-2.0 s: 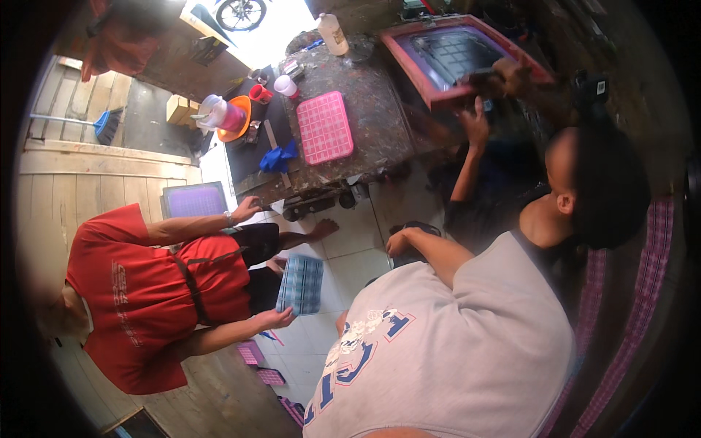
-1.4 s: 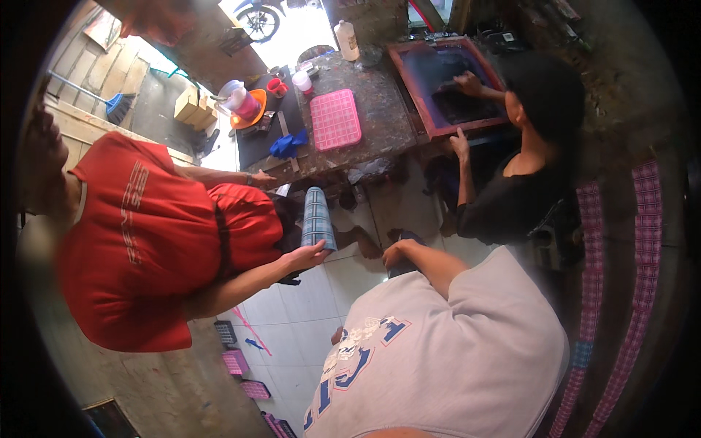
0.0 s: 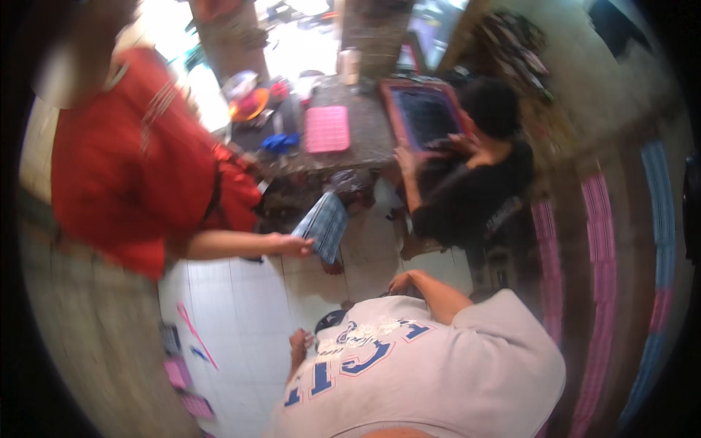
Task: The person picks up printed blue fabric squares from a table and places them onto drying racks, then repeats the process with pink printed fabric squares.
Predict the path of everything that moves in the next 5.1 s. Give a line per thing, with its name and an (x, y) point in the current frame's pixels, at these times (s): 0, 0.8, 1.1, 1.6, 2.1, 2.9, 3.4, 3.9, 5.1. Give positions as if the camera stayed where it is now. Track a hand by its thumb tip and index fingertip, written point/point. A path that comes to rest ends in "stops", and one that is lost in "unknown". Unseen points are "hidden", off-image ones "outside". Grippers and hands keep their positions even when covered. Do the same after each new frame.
left hand: (304, 329)/(305, 330) (322, 332)/(326, 332) (346, 335)/(345, 338) (336, 345)/(340, 345) (320, 386)/(324, 383) (317, 405)/(319, 405) (238, 396)/(242, 394) (238, 382)/(245, 382) (172, 292)/(176, 294)
right hand: (393, 296)/(391, 295) (414, 279)/(403, 282) (425, 282)/(415, 285) (423, 291)/(407, 291) (383, 320)/(378, 317) (300, 341)/(305, 337) (261, 319)/(257, 325) (258, 306)/(251, 311) (274, 316)/(274, 320)

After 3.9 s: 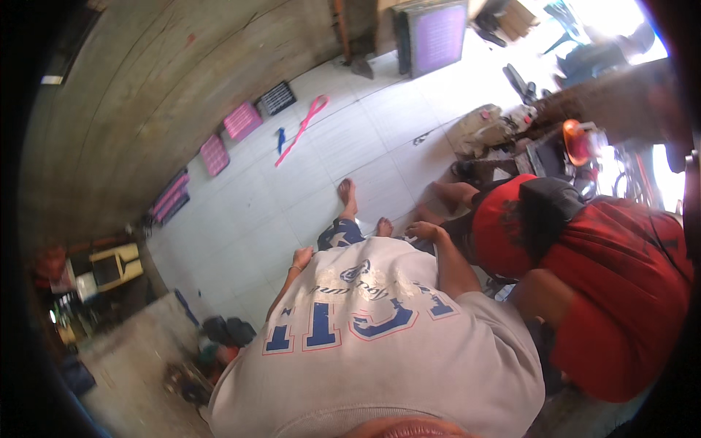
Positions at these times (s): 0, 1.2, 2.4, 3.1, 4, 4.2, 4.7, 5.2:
left hand: (312, 246)/(314, 250) (374, 126)/(371, 129) (489, 203)/(482, 200) (523, 193)/(517, 193) (521, 205)/(516, 202) (524, 198)/(518, 196) (518, 197)/(512, 197) (531, 190)/(525, 190)
right hand: (415, 244)/(405, 236) (406, 257)/(402, 258) (421, 295)/(417, 291) (463, 278)/(459, 275) (472, 273)/(467, 271) (480, 278)/(476, 274) (476, 277)/(474, 275) (506, 285)/(503, 283)

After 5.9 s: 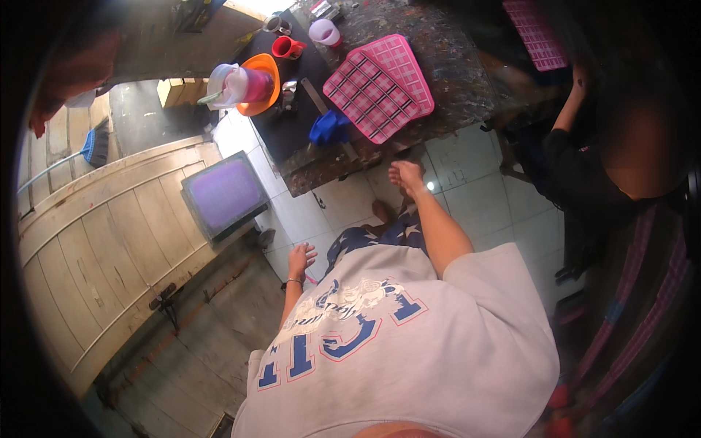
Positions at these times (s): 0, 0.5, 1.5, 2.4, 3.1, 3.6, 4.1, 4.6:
pink plaid fabric square: (369, 96) (370, 97) (273, 156) (239, 160) (290, 162) (304, 173) stops
left hand: (306, 245)/(310, 244) (314, 253)/(318, 253) (260, 204)/(242, 175) (190, 195)/(203, 173) (209, 172)/(224, 169) (228, 171)/(243, 174) (232, 174)/(242, 184) (240, 171)/(252, 179)
right hand: (395, 163)/(392, 165) (383, 139)/(381, 140) (335, 217)/(329, 210) (266, 198)/(260, 194) (326, 175)/(317, 171) (344, 172)/(337, 167) (342, 176)/(337, 172) (351, 174)/(344, 170)

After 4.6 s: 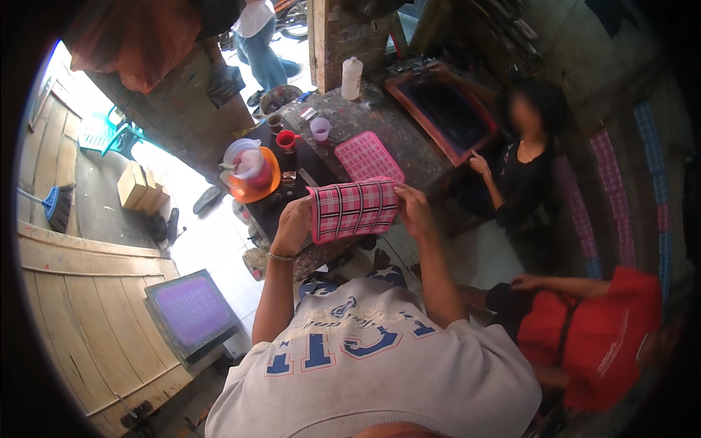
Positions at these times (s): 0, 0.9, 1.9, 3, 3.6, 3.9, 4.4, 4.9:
pink plaid fabric square: (353, 209) (302, 211) (303, 209) (269, 242) (291, 230) (295, 224) (291, 231) (294, 221)
pink plaid fabric square: (443, 119) (443, 119) (443, 119) (443, 119) (374, 185) (365, 198) (364, 199) (380, 206)
left hand: (306, 196)/(318, 202) (272, 209)/(277, 209) (266, 213)/(275, 208) (230, 255)/(237, 247) (250, 242)/(258, 235) (254, 232)/(262, 225) (251, 240)/(260, 232) (252, 227)/(262, 220)
right hand: (399, 187)/(392, 186) (412, 289)/(410, 292) (406, 275)/(403, 277) (338, 238)/(336, 242) (394, 218)/(392, 219) (380, 227)/(379, 230) (368, 222)/(369, 229) (386, 222)/(386, 223)

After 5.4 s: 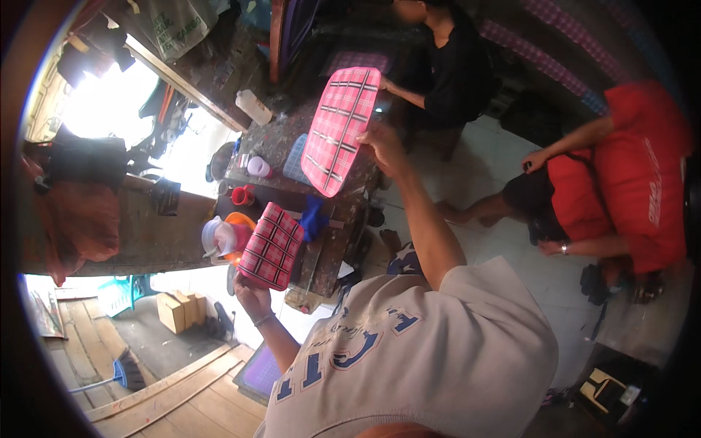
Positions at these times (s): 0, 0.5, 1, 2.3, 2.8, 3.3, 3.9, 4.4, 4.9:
pink plaid fabric square: (272, 245) (293, 260) (348, 259) (564, 362) (591, 375) (614, 368) (622, 377) (626, 382) (624, 390)
pink plaid fabric square: (340, 129) (397, 195) (496, 311) outside (500, 435) (552, 424) (579, 429) (589, 435) (588, 426)
left hand: (239, 273)/(243, 264) (257, 272)/(265, 263) (313, 260)/(324, 256) (577, 354)/(575, 359) (607, 366)/(605, 370) (626, 362)/(624, 365) (632, 371)/(630, 373) (631, 383)/(633, 380) (628, 392)/(630, 389)
right hand: (359, 139)/(354, 132) (428, 192)/(430, 193) (525, 314)/(531, 311) outside outside (547, 432)/(545, 431) (573, 437)/(572, 437) outside (582, 432)/(580, 433)

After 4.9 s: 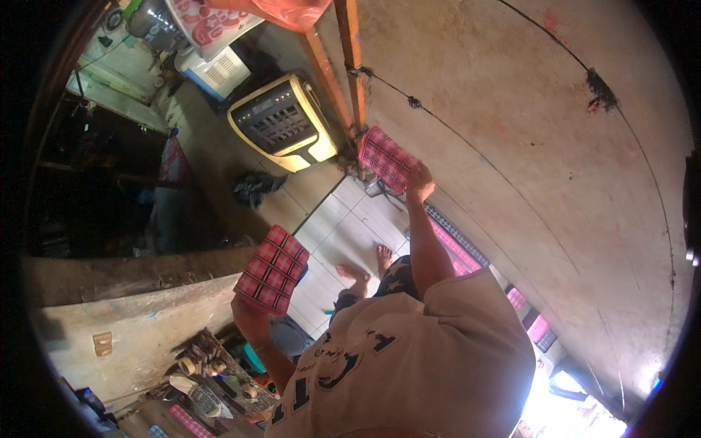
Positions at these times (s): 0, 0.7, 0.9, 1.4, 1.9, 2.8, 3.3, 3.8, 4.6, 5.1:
pink plaid fabric square: (273, 270) (328, 196) (354, 192) (404, 227) (441, 197) (429, 192) (429, 192) (429, 192) hidden hidden
left hand: (263, 294)/(250, 285) (282, 188)/(298, 183) (314, 165)/(333, 163) (354, 181)/(367, 186) (281, 257)/(285, 260) (301, 275)/(302, 270) (322, 251)/(325, 247) (378, 220)/(378, 221) (455, 344)/(452, 338) (478, 399)/(478, 393)
right hand: (416, 166)/(419, 164) (392, 193)/(397, 181) (412, 202)/(413, 186) (437, 240)/(438, 235) (464, 222)/(463, 220) (461, 206)/(470, 200) (467, 225)/(487, 218) (400, 368)/(404, 368) (342, 412)/(343, 410) (366, 353)/(368, 349)

